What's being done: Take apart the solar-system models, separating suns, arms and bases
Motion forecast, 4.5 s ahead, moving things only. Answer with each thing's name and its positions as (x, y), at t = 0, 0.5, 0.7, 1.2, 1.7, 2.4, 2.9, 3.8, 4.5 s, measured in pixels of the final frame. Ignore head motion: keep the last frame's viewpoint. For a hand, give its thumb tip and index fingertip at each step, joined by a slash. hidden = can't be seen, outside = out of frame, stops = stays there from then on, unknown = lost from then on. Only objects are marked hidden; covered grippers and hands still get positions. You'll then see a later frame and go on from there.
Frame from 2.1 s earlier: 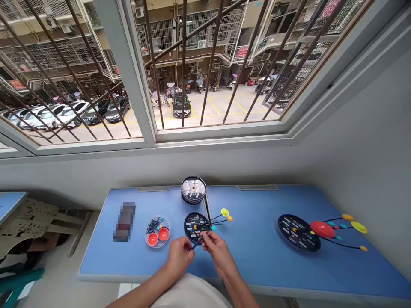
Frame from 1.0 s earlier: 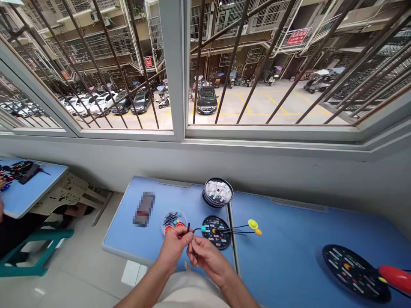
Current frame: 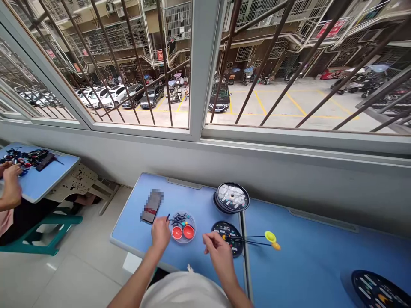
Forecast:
teal planet on black arm: (192, 227) (187, 220) (186, 218) hidden hidden hidden hidden hidden hidden
yellow ringed planet on black arm: (268, 237) (268, 237) (268, 237) (268, 237) (269, 236) (281, 233) (280, 254) (235, 238) (219, 248)
left hand: (169, 222)/(171, 225) (178, 219)/(182, 221) (179, 219)/(181, 220) (220, 240)/(219, 235) (229, 238)/(229, 238) (234, 245)/(236, 248) (239, 264)/(235, 270) (223, 241)/(221, 241) (177, 236)/(182, 236)
right hand: (201, 233)/(201, 238) (191, 224)/(185, 220) (197, 232)/(192, 229) (229, 253)/(223, 246) (231, 253)/(225, 247) (237, 252)/(230, 248) (238, 249)/(230, 249) (214, 261)/(213, 275) (208, 245)/(211, 245)

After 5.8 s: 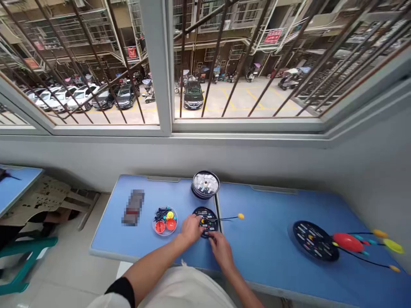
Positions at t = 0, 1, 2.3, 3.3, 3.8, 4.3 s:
orange planet on black arm: (236, 216) (233, 210) (177, 213) (167, 213) (164, 213) (171, 208)
left hand: (202, 227)/(201, 221) (203, 239)/(205, 240) (169, 220)/(171, 224) (144, 223)/(148, 222) (162, 212)/(164, 214) (155, 220)/(151, 217)
right hand: (211, 238)/(205, 234) (221, 228)/(215, 225) (167, 231)/(171, 239) (175, 227)/(180, 229) (171, 218)/(167, 213) (194, 243)/(193, 246)

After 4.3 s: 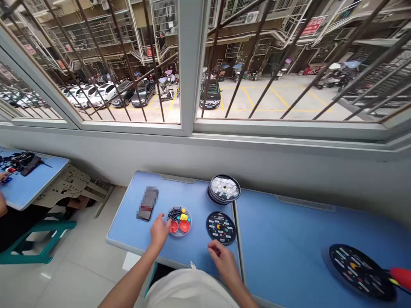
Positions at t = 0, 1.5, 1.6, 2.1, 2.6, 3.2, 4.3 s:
black round printed base: (221, 228) (207, 252) (207, 251) (167, 235) (160, 236) (177, 226) (183, 218)
black center post: hidden (216, 247) (219, 246) (206, 220) (186, 213) hidden hidden
left hand: (168, 219)/(164, 215) (207, 250)/(204, 242) (203, 250)/(200, 243) (167, 234)/(165, 232) (156, 232)/(153, 231) (167, 220)/(169, 218) (171, 214)/(171, 210)
right hand: (209, 248)/(207, 251) (212, 247)/(207, 250) (219, 245)/(214, 248) (201, 218)/(205, 220) (184, 214)/(185, 208) (191, 221)/(190, 224) (195, 215)/(191, 212)

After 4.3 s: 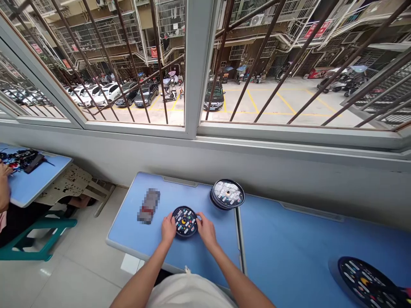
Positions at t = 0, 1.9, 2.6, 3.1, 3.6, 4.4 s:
black round printed base: (185, 222) (198, 189) stops
clear dish of model parts: (185, 231) (198, 197) (198, 197) hidden hidden hidden
black round printed base: (371, 284) (349, 272) (214, 242) (210, 269) (205, 274) (217, 253)
clear round plastic dish: hidden hidden hidden hidden (187, 274) (186, 233)
red sun half: hidden (407, 287) (231, 248) (230, 275) outside (231, 255)
small yellow planet on black arm: hidden (393, 290) (226, 261) (224, 296) (232, 282) (240, 268)
small teal planet on black arm: hidden outside (231, 252) (234, 268) (238, 292) (242, 260)
left hand: (173, 217)/(173, 213) (188, 212)/(189, 214) (195, 230)/(197, 232) (204, 232)/(210, 236) (199, 242)/(206, 245) (180, 219)/(183, 213)
right hand: (198, 219)/(194, 216) (335, 276)/(333, 275) (218, 251)/(223, 249) (222, 256)/(221, 253) (224, 259)/(216, 254) (231, 246)/(229, 250)

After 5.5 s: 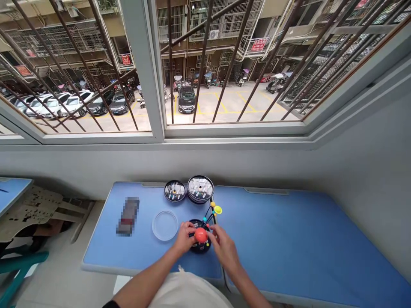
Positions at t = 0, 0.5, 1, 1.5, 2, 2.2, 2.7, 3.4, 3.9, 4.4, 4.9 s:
red sun half: (201, 234) (201, 234) (203, 234) (196, 273) (197, 284) (197, 284) (194, 270) (186, 250) (169, 231) stops
red sun half: hidden hidden hidden (187, 270) (186, 280) (186, 279) (186, 269) (171, 249) (161, 232) stops
left hand: (201, 237)/(203, 237) (202, 235)/(200, 242) (197, 236)/(196, 225) (194, 281)/(202, 260) (192, 294)/(199, 276) (193, 292)/(200, 276) (186, 250)/(187, 265) (174, 247)/(170, 239) (163, 237)/(163, 226) (167, 236)/(170, 233) (200, 239)/(204, 235)
right hand: (209, 232)/(207, 229) (202, 240)/(199, 231) (200, 239)/(197, 227) (189, 290)/(187, 257) (188, 303)/(185, 270) (189, 300)/(185, 270) (187, 280)/(184, 261) (182, 259)/(184, 246) (171, 237)/(166, 229) (179, 253)/(174, 247) (203, 258)/(200, 260)

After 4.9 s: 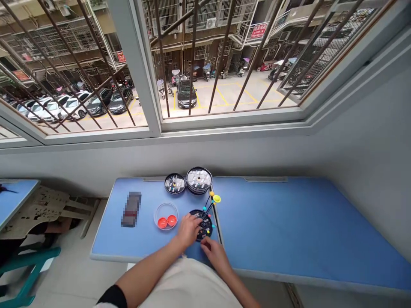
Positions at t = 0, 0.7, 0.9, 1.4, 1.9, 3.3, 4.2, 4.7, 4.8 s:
small yellow planet on black arm: (207, 231) (200, 235) (188, 234) (171, 227) (166, 239) hidden (163, 212) stops
small teal planet on black arm: (213, 226) (213, 226) (213, 226) (213, 226) (213, 226) (213, 226) (213, 220) (202, 229) (198, 231)
left hand: (200, 227)/(204, 223) (200, 248)/(197, 244) (194, 242)/(190, 244) (172, 235)/(171, 239) (169, 239)/(168, 246) unknown
right hand: (203, 245)/(200, 247) (198, 237)/(198, 238) (187, 238)/(190, 242) (173, 228)/(170, 228) (169, 239)/(169, 235) (180, 235)/(177, 238) (198, 235)/(194, 233) (197, 231)/(198, 233) (193, 231)/(195, 236)

